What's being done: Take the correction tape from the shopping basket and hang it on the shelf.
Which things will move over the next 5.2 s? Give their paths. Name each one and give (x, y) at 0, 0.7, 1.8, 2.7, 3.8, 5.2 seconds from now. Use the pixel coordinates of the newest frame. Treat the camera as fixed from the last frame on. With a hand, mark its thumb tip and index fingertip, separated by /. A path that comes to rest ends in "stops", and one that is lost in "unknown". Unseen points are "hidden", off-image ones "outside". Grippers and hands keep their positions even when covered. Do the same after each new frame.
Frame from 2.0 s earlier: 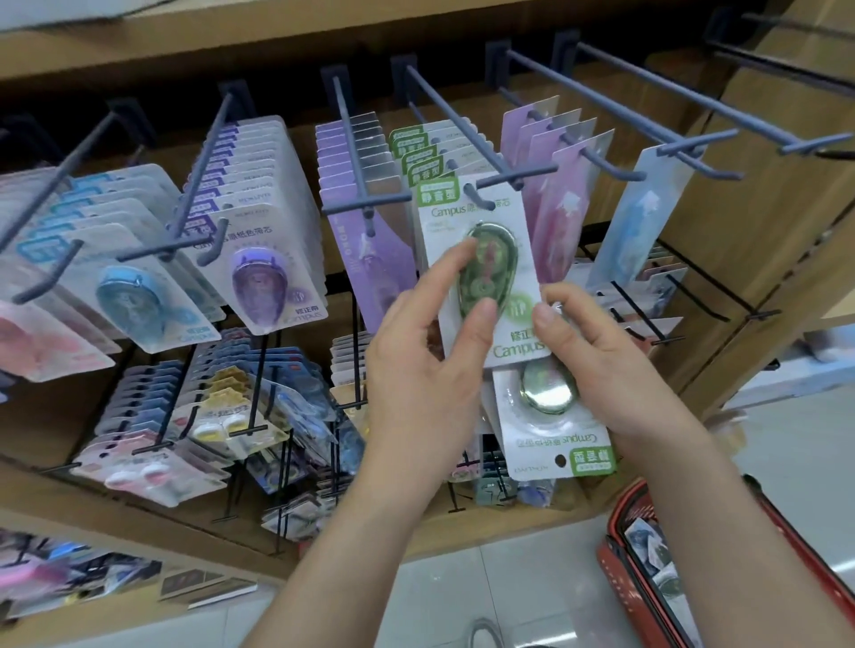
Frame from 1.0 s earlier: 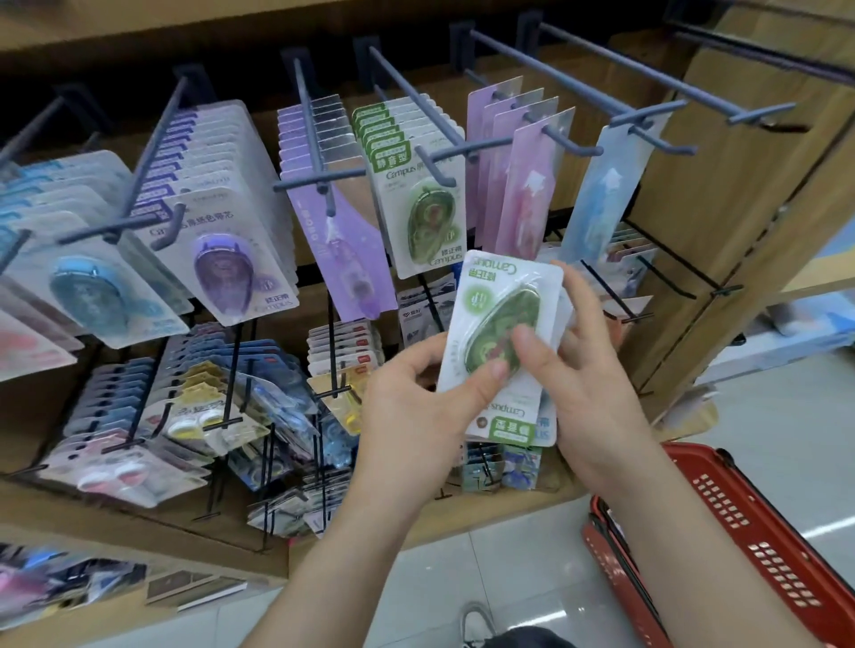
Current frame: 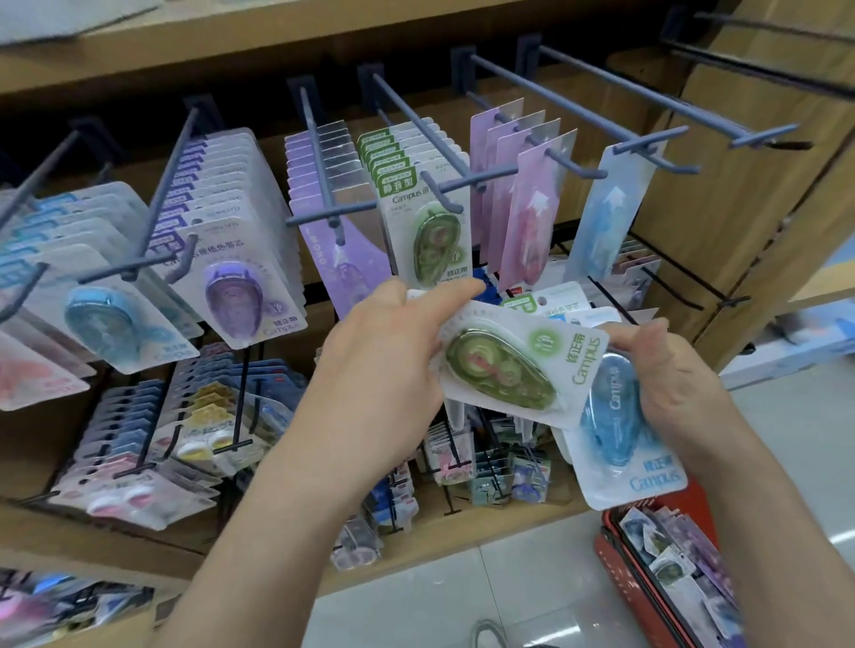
green correction tape pack: (508, 362) (486, 296) (444, 246) (427, 217) hidden hidden
green correction tape pack: (548, 299) (550, 302) (553, 289) (443, 324) (468, 275) (436, 244)
blue correction tape pack: (616, 409) (538, 422) (549, 393) (561, 403) (529, 407) (272, 443)
left hand: (430, 324)/(493, 249) (457, 210)/(459, 203) (443, 296)/(416, 232) (432, 276)/(437, 277) (475, 312)/(445, 240) (203, 401)/(219, 404)
right hand: (600, 310)/(556, 362) (524, 348)/(505, 353) (538, 329)/(558, 314) (537, 350)/(517, 353) (509, 309)/(498, 349) (314, 478)/(306, 471)

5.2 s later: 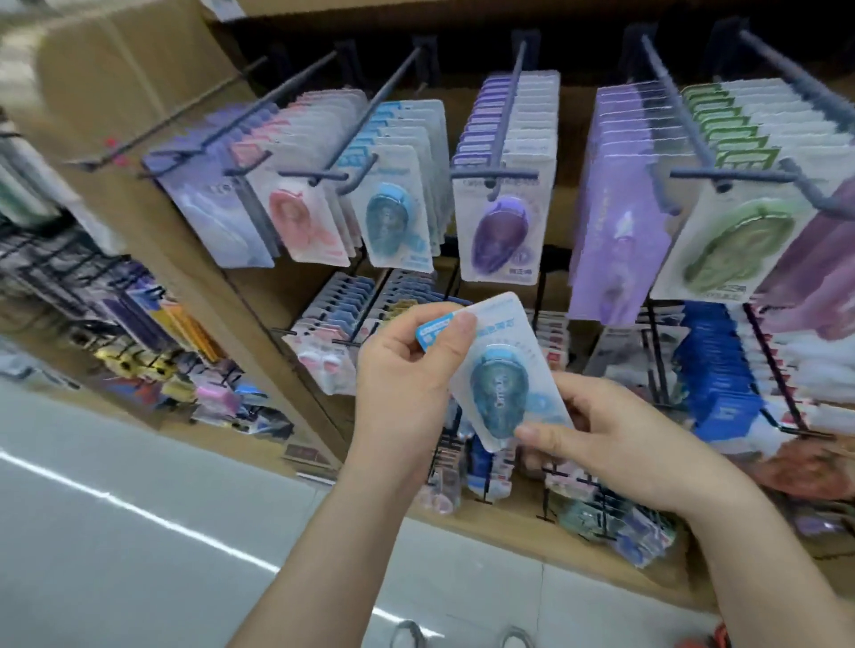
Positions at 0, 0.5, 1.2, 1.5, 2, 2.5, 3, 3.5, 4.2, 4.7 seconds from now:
blue correction tape pack: (494, 377) (358, 269) (373, 246) (384, 213) (387, 206) hidden hidden hidden hidden hidden
left hand: (472, 316)/(481, 324) (333, 196)/(325, 198) (357, 262)/(347, 211) (376, 232)/(368, 180) (385, 320)/(400, 306) (592, 603)/(617, 610) outside outside outside outside
right hand: (509, 425)/(501, 415) (394, 330)/(387, 360) (389, 305)/(376, 336) (432, 331)/(416, 316) (505, 416)/(480, 402) outside outside outside outside outside

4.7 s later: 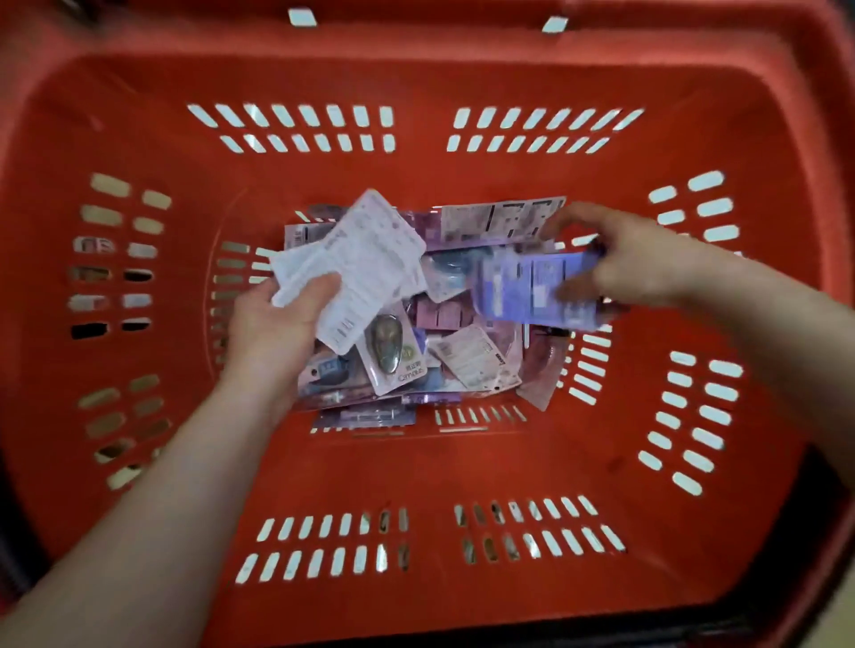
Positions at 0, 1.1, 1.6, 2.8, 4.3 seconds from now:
lavender correction tape pack: hidden (499, 310) (517, 322) hidden hidden
lavender correction tape pack: hidden (545, 294) (559, 306) hidden hidden
green correction tape pack: (390, 347) (393, 339) (408, 331) hidden hidden
left hand: (339, 276)/(331, 268) (394, 343)/(358, 286) (419, 334)/(389, 284) unknown
right hand: (557, 289)/(536, 245) (480, 323)/(491, 309) (503, 332)/(569, 225) unknown

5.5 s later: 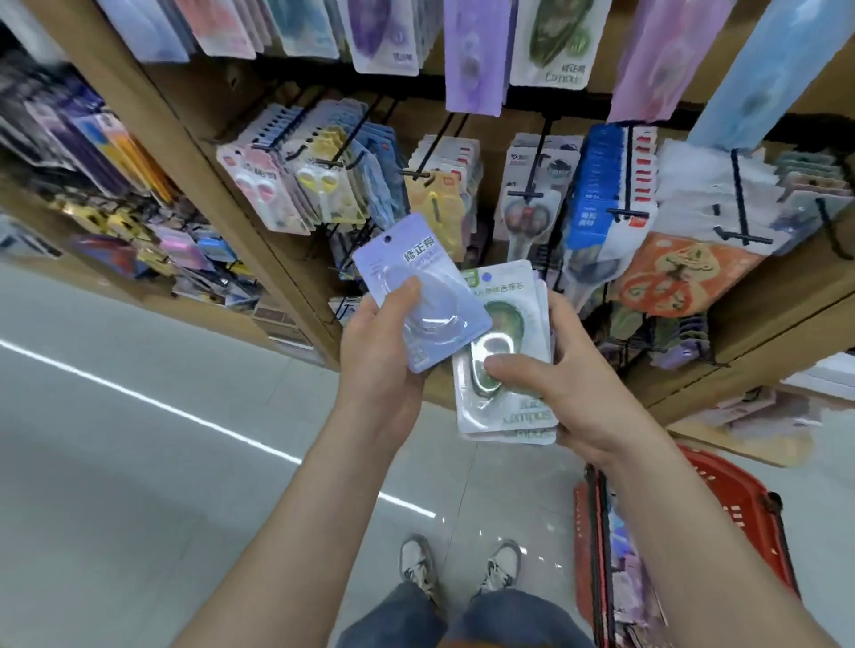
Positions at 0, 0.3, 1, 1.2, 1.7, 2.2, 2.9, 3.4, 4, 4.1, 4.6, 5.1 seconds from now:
lavender correction tape pack: (421, 291) (262, 296) (37, 215) (37, 167) (11, 23) outside outside outside outside outside outside hidden
lavender correction tape pack: (474, 306) (454, 294) (182, 188) (173, 156) (144, 56) (89, 29) (136, 35) outside (121, 60) (104, 57) (50, 34) outside
green correction tape pack: (498, 347) (419, 318) (178, 249) (168, 216) (123, 91) (80, 60) (127, 65) (84, 47) (28, 47) (61, 77) (18, 62) (31, 90)
green correction tape pack: (514, 436) (440, 398) hidden hidden hidden hidden hidden (98, 56) (60, 84) (61, 139) (35, 126) (44, 144)
periwinkle correction tape box: hidden hidden (173, 164) (159, 126) outside outside outside outside outside outside (89, 76) (102, 24)
left hand: (417, 286)/(426, 272) (285, 305)/(263, 269) (123, 208)/(129, 203) (102, 136)/(123, 142) outside outside outside (83, 53)/(130, 64) (50, 45)/outside (71, 57)/(84, 38) (42, 49)/(57, 50) (35, 59)/(62, 69)
right hand: (488, 367)/(502, 294) (400, 342)/(427, 252) (178, 278)/(156, 198) (166, 246)/(148, 155) (114, 125)/(117, 0) (90, 102)/outside (99, 82)/outside (56, 89)/(86, 4) (109, 48)/outside (91, 45)/outside (76, 59)/(66, 49) (92, 17)/(79, 33)

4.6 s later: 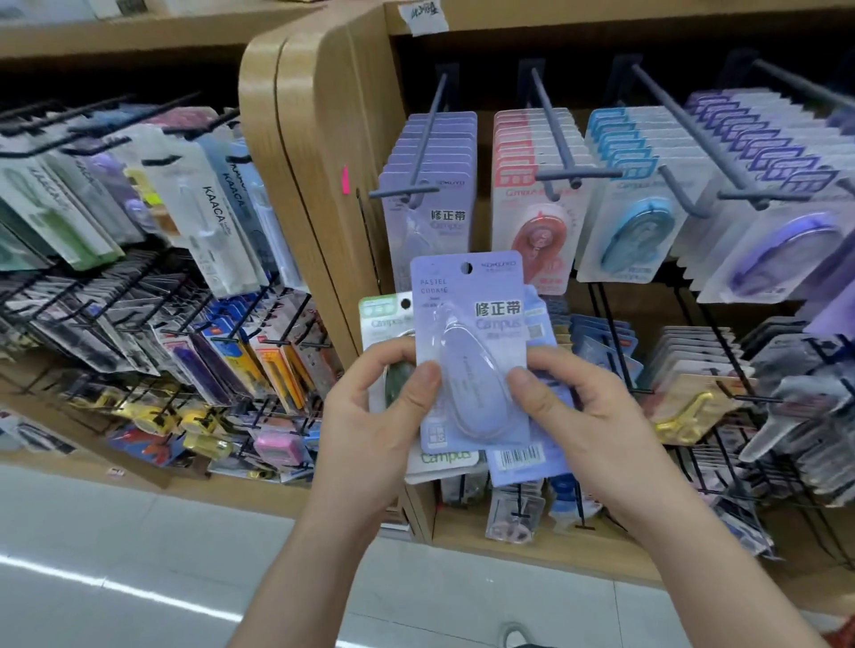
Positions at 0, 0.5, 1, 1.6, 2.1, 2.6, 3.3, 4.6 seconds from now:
lavender correction tape pack: (470, 350) (428, 293) (432, 278) (438, 264) (436, 247) (421, 242) (421, 242) hidden
green correction tape pack: (398, 381) (378, 401) (408, 400) (415, 382) (397, 389) (348, 381) (473, 384) outside
green correction tape pack: (441, 474) (411, 480) (437, 459) (443, 455) (417, 465) (396, 422) (524, 380) outside
periwinkle correction tape box: (534, 401) (495, 316) (501, 306) (503, 290) (501, 296) (502, 328) (543, 414) outside
left hand: (446, 366)/(444, 356) (398, 366)/(411, 364) (420, 356)/(440, 364) (427, 334)/(443, 352) (410, 365)/(426, 360) (363, 369)/(381, 342) (477, 373)/(463, 311) outside
right hand: (507, 378)/(477, 361) (467, 304)/(462, 328) (472, 278)/(475, 318) (475, 263)/(483, 302) (465, 284)/(474, 312) (491, 344)/(543, 250) (495, 422)/(495, 393) outside

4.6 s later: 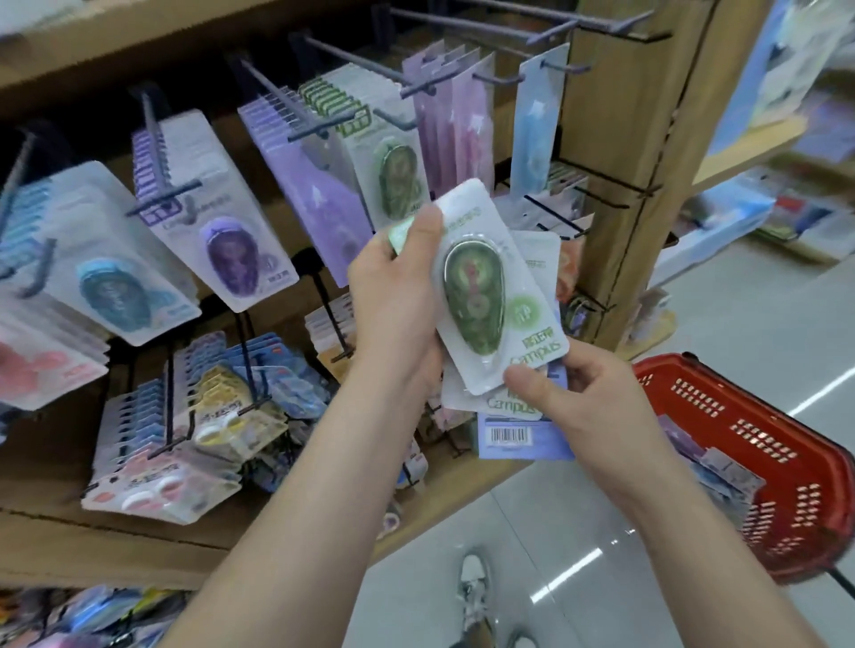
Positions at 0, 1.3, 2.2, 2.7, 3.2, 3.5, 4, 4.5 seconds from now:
green correction tape pack: (481, 287) (427, 198) (378, 124) (378, 124) (378, 124) hidden hidden hidden
green correction tape pack: (521, 327) (555, 224) (448, 215) (436, 202) (425, 193) (415, 179) (403, 158) (409, 150)
periwinkle correction tape box: (524, 421) (580, 316) (494, 297) (483, 291) (479, 270) (484, 231) (543, 225) (578, 231)
left hand: (431, 212)/(446, 229) (390, 158)/(412, 180) (371, 218)/(413, 234) (404, 172)/(426, 177) (425, 216)/(410, 172) (430, 232)/(395, 169) (402, 217)/(368, 177) (520, 171)/(525, 179)
right hand: (509, 372)/(497, 350) (571, 258)/(563, 262) (485, 243)/(473, 270) (476, 228)/(491, 278) (465, 208)/(477, 262) (474, 232)/(466, 230) (554, 214)/(526, 186) (572, 192)/(529, 239)

